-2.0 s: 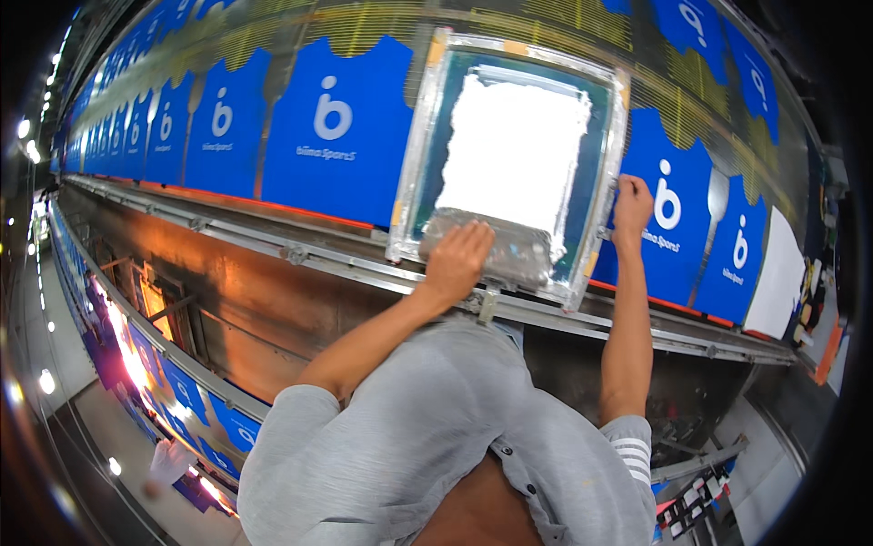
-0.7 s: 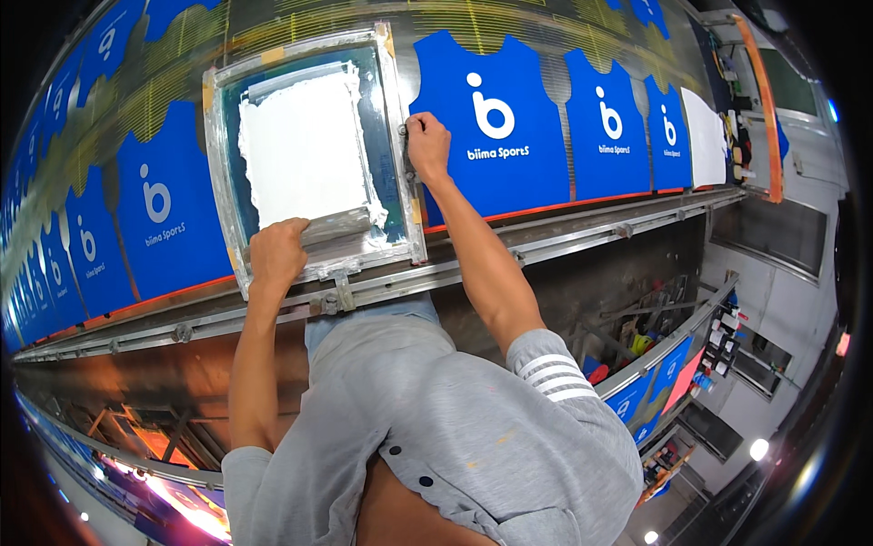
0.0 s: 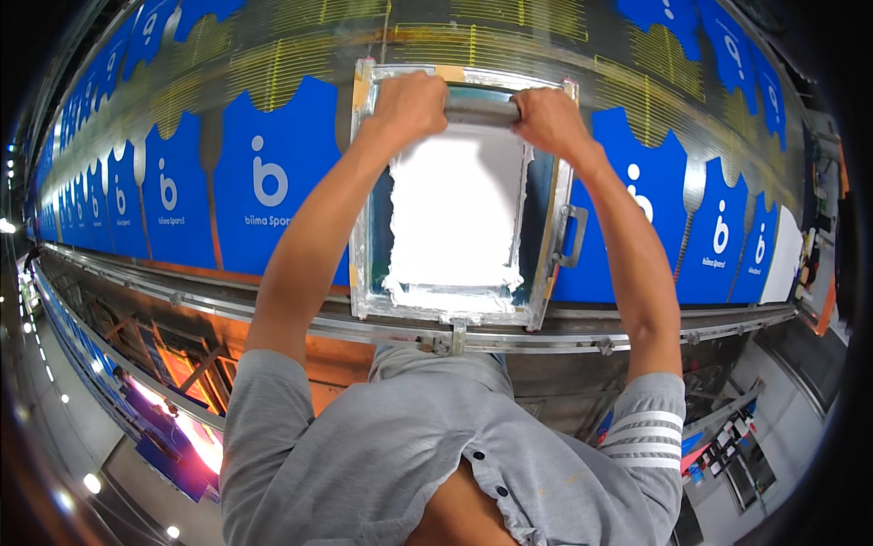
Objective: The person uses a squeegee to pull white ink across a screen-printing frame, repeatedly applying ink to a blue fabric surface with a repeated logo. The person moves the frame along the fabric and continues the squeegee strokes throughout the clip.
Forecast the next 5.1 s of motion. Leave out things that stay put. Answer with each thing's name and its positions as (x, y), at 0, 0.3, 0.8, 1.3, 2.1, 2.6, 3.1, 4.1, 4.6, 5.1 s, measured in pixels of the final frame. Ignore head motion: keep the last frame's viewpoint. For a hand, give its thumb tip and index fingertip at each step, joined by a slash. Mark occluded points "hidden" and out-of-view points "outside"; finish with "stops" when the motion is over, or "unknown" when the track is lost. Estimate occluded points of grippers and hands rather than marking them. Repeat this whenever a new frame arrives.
aluminium screen-printing frame: (461, 195) (461, 195) (461, 195) (461, 195) (461, 195) (460, 189) (464, 193) (293, 178) (297, 180) (282, 188)
grey squeegee: (471, 112) (468, 118) (452, 279) (471, 97) (457, 260) (455, 212) (460, 152) (273, 265) (274, 263) (279, 151)
left hand: (427, 117)/(437, 106) (422, 122)/(438, 110) (414, 275)/(428, 265) (425, 100)/(440, 89) (419, 264)/(430, 253) (436, 213)/(444, 201) (441, 155)/(455, 144) (262, 268)/(269, 260) (262, 266)/(271, 258) (257, 159)/(269, 152)
right hand: (522, 122)/(520, 119) (515, 131)/(518, 127) (495, 284)/(493, 277) (519, 113)/(522, 106) (490, 270)/(494, 246) (571, 193)/(571, 194) (578, 193)/(581, 199) (387, 173)/(392, 174) (387, 167)/(392, 167) (309, 148)/(310, 151)

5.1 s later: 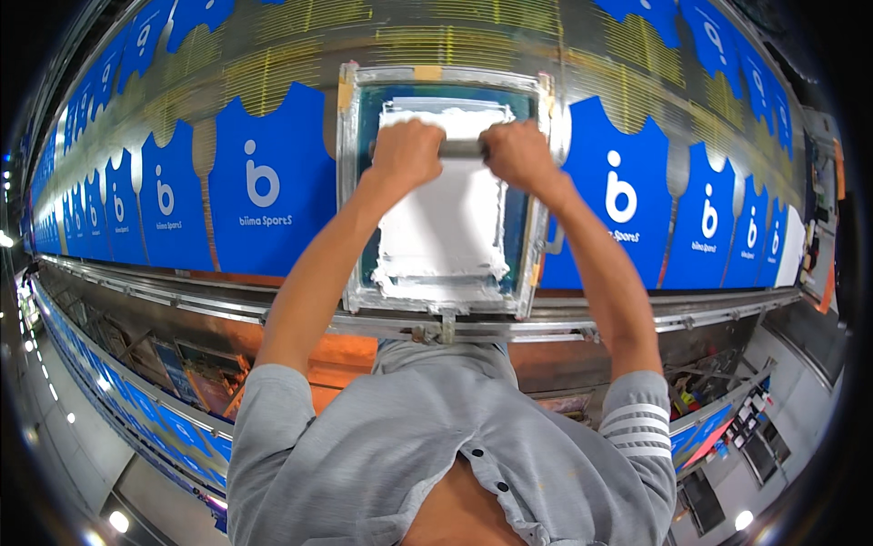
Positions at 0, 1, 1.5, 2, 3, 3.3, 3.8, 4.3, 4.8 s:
aluminium screen-printing frame: (445, 188) (445, 188) (444, 187) (447, 186) (289, 182) (291, 182) (277, 190) stops
grey squeegee: (453, 147) (442, 255) (439, 197) (443, 191) (272, 262) (269, 258) (272, 215) (272, 128) (277, 257)
left hand: (424, 154)/(434, 147) (418, 259)/(424, 251) (421, 200)/(432, 188) (427, 198)/(443, 184) (257, 268)/(269, 254) (256, 262)/(265, 252) (253, 224)/(267, 215) (246, 136)/(260, 127) (258, 261)/(264, 248)
right hand: (496, 150)/(490, 152) (474, 257)/(485, 225) (550, 185)/(555, 183) (557, 180)/(560, 185) (378, 171)/(382, 171) (374, 166)/(381, 164) (279, 239)/(290, 208) (307, 122)/(303, 121) (306, 257)/(304, 255)

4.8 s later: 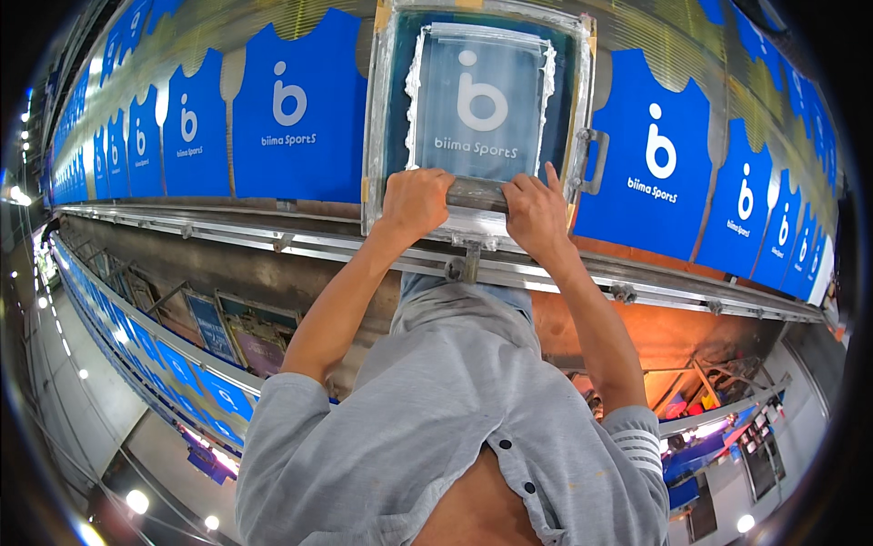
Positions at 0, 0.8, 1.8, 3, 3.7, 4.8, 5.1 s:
aluminium screen-printing frame: (477, 117) (480, 123) (362, 106) (305, 105) (309, 96) (305, 103) (300, 106)
grey squeegee: (471, 194) (488, 35) (333, 192) (280, 190) (272, 193) (275, 195) (281, 195)
left hand: (439, 196)/(449, 181) (460, 34)/(473, 27) (317, 196)/(325, 188) (247, 197)/(265, 176) (242, 199)/(262, 177) (244, 204)/(265, 181) (261, 209)/(276, 186)
right hand: (515, 199)/(511, 196) (592, 133)/(596, 139) (479, 98)/(481, 97) (377, 102)/(379, 105) (368, 104)/(370, 107) (373, 107)/(374, 108) (385, 104)/(390, 103)

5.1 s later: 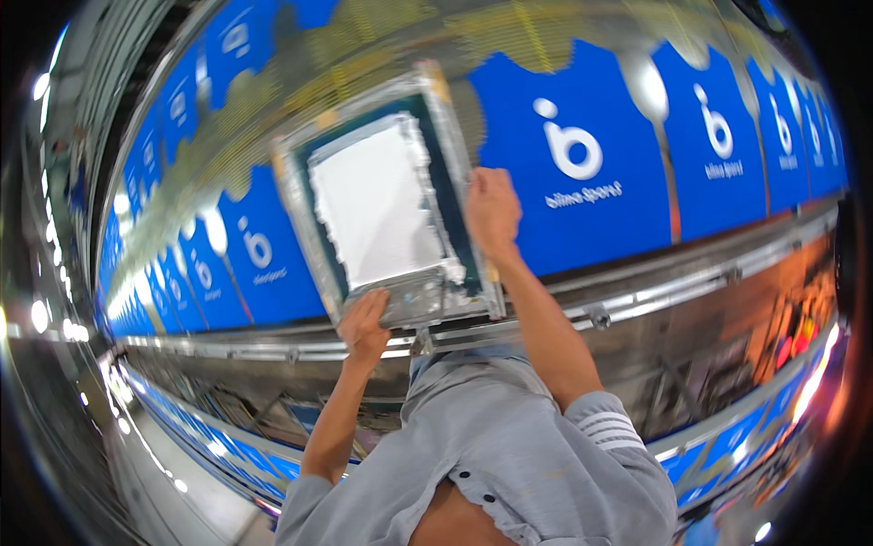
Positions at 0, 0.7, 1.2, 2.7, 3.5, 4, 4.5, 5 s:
aluminium screen-printing frame: (382, 205) (382, 212) (382, 212) (382, 212) (402, 212) (402, 209) (348, 215) (279, 246)
grey squeegee: (396, 300) (349, 134) (376, 204) (397, 275) (368, 177) (391, 243) (346, 305) (285, 312)
left hand: (377, 319)/(388, 293) (323, 151)/(330, 143) (352, 218)/(363, 206) (376, 283)/(382, 281) (353, 185)/(358, 176) (379, 251)/(388, 235) (336, 309)/(338, 303) (276, 317)/(280, 306)
right hand: (474, 179)/(476, 177) (387, 127)/(386, 120) (410, 195)/(404, 190) (432, 269)/(429, 268) (484, 169)/(499, 173) (487, 160)/(502, 164) (425, 176)/(427, 172) (329, 219)/(336, 217)

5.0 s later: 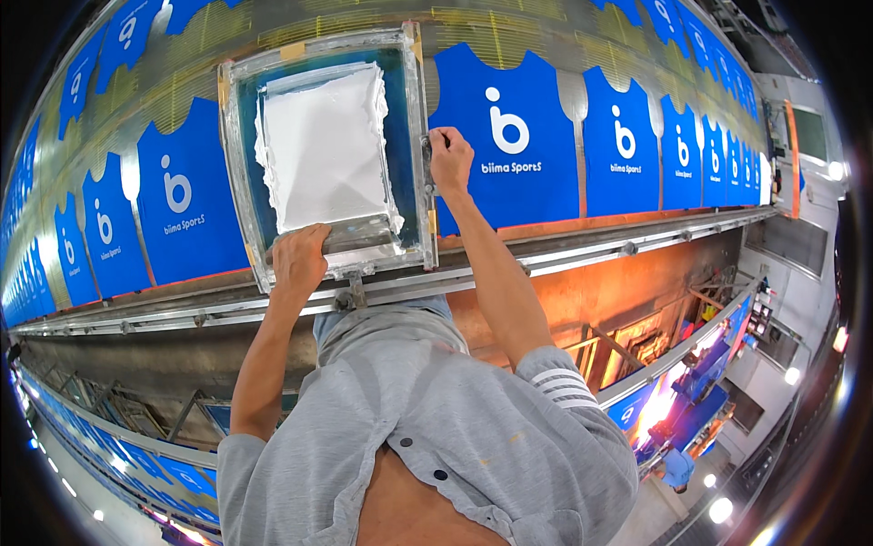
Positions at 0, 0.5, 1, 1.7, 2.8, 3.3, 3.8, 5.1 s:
aluminium screen-printing frame: (327, 153) (327, 157) (323, 159) (323, 159) (323, 159) (323, 159) (335, 164) (193, 191)
grey squeegee: (333, 238) (332, 240) (322, 97) (332, 217) (325, 185) (334, 227) (318, 83) (189, 265)
left hand: (314, 246)/(326, 229) (314, 249)/(325, 235) (291, 105)/(296, 103) (302, 228)/(313, 218) (297, 197)/(309, 183) (322, 231)/(331, 222) (297, 93)/(305, 84) (176, 272)/(183, 259)
right hand: (436, 130)/(434, 132) (428, 127)/(428, 129) (365, 90)/(362, 91) (370, 207)/(366, 209) (369, 175)/(364, 175) (384, 157)/(411, 117) (434, 133)/(445, 142) (261, 159)/(266, 160)

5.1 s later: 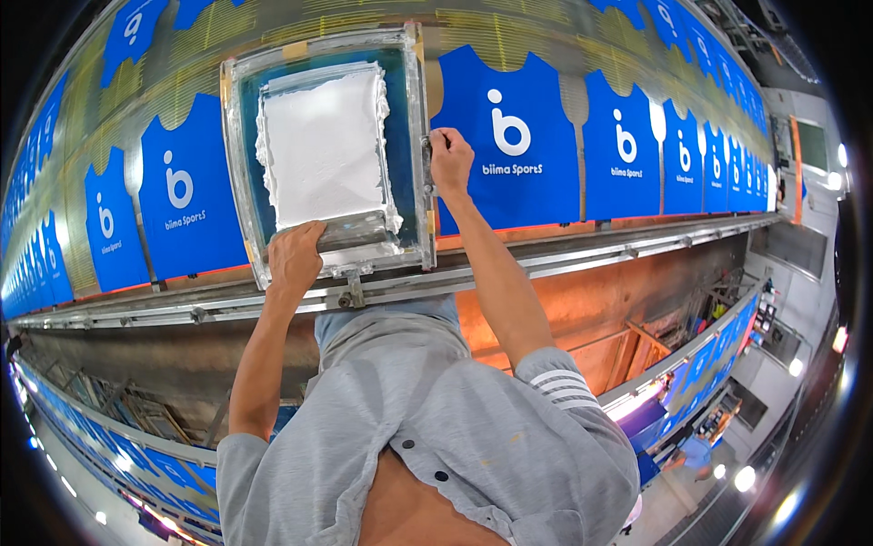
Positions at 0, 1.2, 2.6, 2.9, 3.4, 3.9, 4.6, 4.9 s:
aluminium screen-printing frame: (327, 153) (331, 160) (331, 160) (331, 160) (331, 160) (342, 166) (343, 153) (307, 141)
grey squeegee: (329, 235) (323, 80) (323, 104) (326, 169) (335, 224) (322, 107) (332, 254) (271, 257)
left hand: (309, 243)/(320, 227) (291, 91)/(299, 88) (289, 109)/(298, 104) (296, 181)/(309, 172) (314, 234)/(323, 221) (300, 116)/(312, 104) (317, 259)/(323, 239) (255, 267)/(265, 246)
right hand: (437, 130)/(434, 133) (364, 78)/(356, 71) (359, 91)/(354, 87) (362, 160)/(360, 162) (363, 201)/(371, 162) (434, 134)/(442, 140) (445, 118)/(450, 121) (399, 84)/(407, 85)

